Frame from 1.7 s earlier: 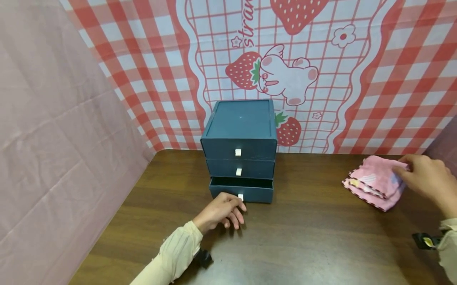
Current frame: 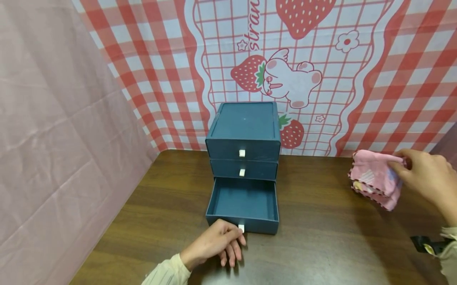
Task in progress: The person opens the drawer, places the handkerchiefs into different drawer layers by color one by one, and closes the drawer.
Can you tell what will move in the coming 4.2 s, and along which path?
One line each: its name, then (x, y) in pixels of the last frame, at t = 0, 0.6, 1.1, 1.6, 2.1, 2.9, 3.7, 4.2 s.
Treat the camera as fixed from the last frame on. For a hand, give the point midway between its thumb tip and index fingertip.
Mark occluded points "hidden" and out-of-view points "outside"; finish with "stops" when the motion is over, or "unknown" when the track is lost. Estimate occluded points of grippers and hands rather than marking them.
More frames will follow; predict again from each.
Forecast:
dark teal drawer with white pull tab: (243, 207) (243, 210) (242, 213) (241, 216) stops
folded pink handkerchief: (376, 179) (373, 178) (371, 177) (368, 177) (365, 176) (360, 177) (350, 180) (342, 184)
left hand: (249, 239) (247, 246) (245, 254) (242, 260) (242, 260) (241, 264) stops
right hand: (395, 160) (395, 160) (391, 159) (389, 158) (386, 156) (380, 155) (368, 158) (360, 164)

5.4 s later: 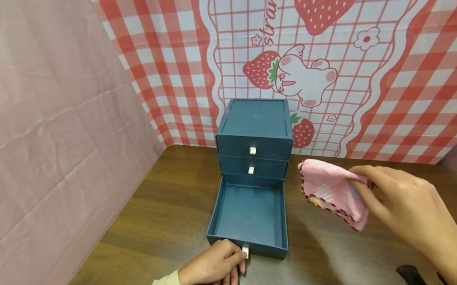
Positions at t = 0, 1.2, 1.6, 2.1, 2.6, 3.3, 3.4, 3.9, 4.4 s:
dark teal drawer with white pull tab: (249, 219) (248, 219) (248, 218) (247, 219) (245, 224) (245, 231) stops
folded pink handkerchief: (333, 192) (298, 197) (281, 197) (263, 199) (249, 204) (240, 208) (240, 209) (243, 209) (249, 207)
right hand: (355, 178) (319, 184) (301, 183) (280, 184) (267, 191) (256, 196) (255, 197) (254, 197) (259, 193)

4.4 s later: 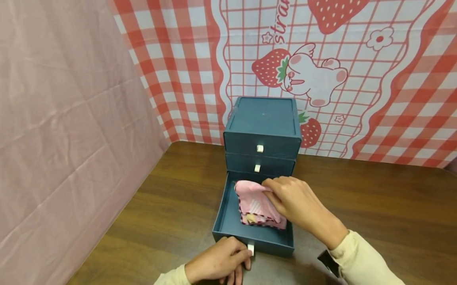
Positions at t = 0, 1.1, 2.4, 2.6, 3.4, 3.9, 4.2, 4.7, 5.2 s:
right hand: (266, 191) (266, 190) (270, 185) (270, 185) (279, 187) (283, 222) (278, 244) (274, 265) (277, 274)

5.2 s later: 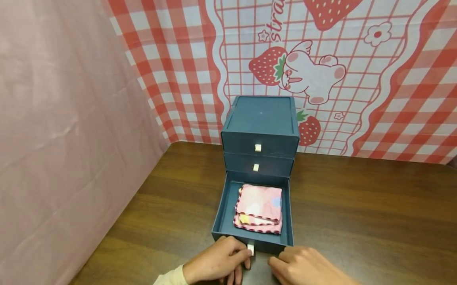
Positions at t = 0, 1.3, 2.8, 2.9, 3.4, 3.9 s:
dark teal drawer with white pull tab: (253, 234) (253, 222) (256, 197) (256, 196) (257, 188) (258, 182)
left hand: (254, 261) (256, 243) (257, 211) (257, 209) (252, 193) (249, 186)
right hand: (277, 274) (284, 260) (291, 213) (291, 211) (291, 200) (297, 194)

